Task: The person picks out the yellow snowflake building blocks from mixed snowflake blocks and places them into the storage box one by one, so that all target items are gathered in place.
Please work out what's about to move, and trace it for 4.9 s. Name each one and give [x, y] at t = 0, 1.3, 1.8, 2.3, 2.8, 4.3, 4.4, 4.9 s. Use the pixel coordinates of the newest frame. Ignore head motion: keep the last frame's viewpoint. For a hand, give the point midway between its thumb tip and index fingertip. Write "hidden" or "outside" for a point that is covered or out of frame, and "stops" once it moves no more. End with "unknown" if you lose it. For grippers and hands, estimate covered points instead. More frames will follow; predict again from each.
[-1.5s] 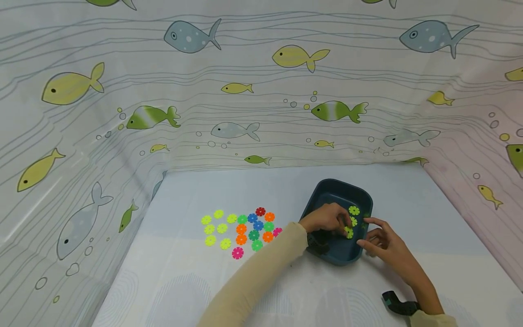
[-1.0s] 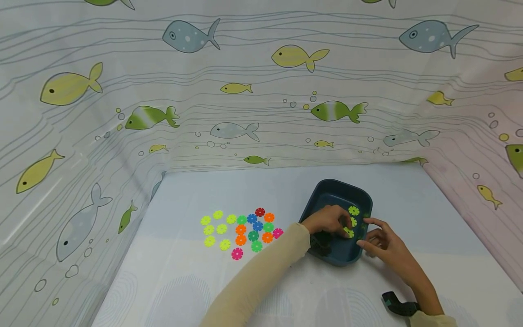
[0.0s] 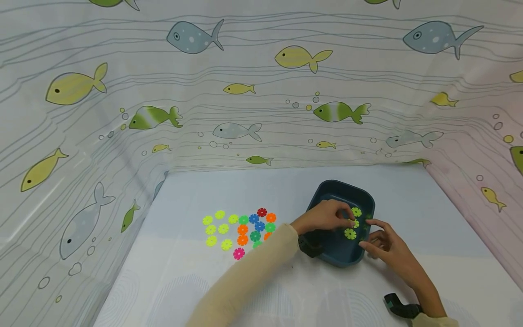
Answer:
left hand: [351, 224] [296, 231] [261, 235] [231, 230] [209, 222] [202, 218] [203, 218] [211, 215]

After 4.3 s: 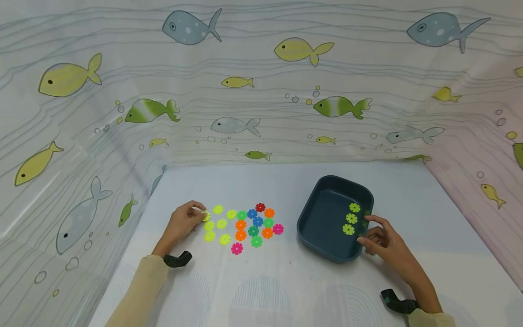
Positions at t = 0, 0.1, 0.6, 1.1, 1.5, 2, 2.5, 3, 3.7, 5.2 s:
yellow snowflake block: [205, 216] [207, 216] [214, 211] [228, 211] [239, 209] [254, 208] [273, 207] [289, 211] [313, 218] [346, 235]
left hand: [200, 214] [201, 214] [209, 211] [222, 212] [234, 211] [250, 210] [269, 210] [286, 213] [311, 219] [345, 237]

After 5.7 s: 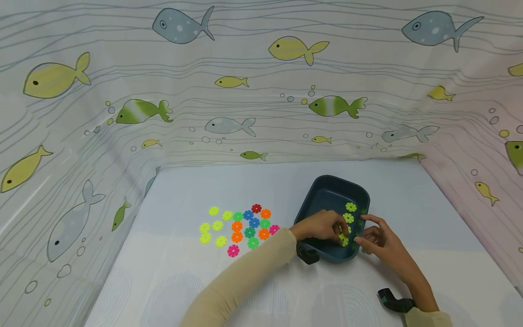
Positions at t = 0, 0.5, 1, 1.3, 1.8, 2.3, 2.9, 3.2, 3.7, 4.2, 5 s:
left hand: [342, 241] [342, 242] [344, 239] [340, 231] [320, 217] [279, 215] [234, 213] [220, 210] [211, 210] stops

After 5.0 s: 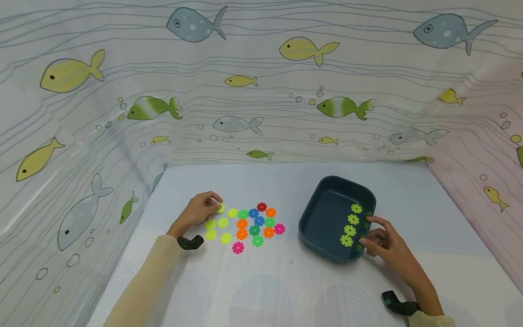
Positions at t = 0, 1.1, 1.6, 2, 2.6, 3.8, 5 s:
yellow snowflake block: [220, 208] [241, 208] [249, 208] [255, 208] [264, 208] [288, 214] [322, 227]
left hand: [216, 205] [236, 207] [244, 208] [251, 208] [260, 208] [285, 213] [320, 226]

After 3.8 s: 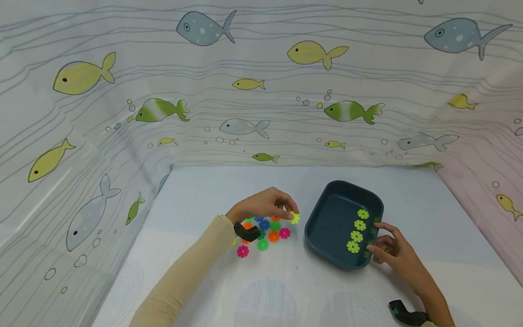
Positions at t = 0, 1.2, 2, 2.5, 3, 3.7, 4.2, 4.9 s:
yellow snowflake block: [294, 218] [329, 232] [348, 240] [349, 251] [349, 257] stops
left hand: [291, 217] [327, 231] [348, 240] [349, 249] [348, 257] [347, 256] [343, 241] [312, 224]

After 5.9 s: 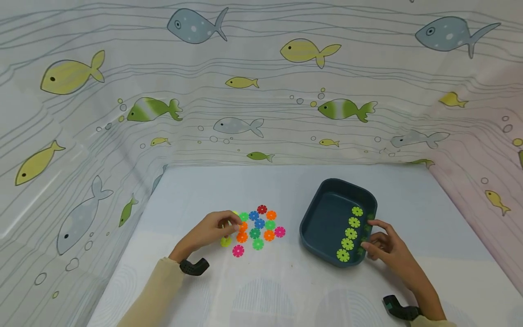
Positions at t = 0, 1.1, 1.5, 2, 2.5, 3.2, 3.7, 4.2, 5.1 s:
yellow snowflake block: hidden [210, 238] [210, 239] [213, 236] [222, 226] [242, 217] [258, 215] [271, 213] [300, 212]
left hand: [234, 228] [205, 240] [205, 241] [208, 234] [215, 226] [236, 219] [254, 216] [267, 214] [296, 213]

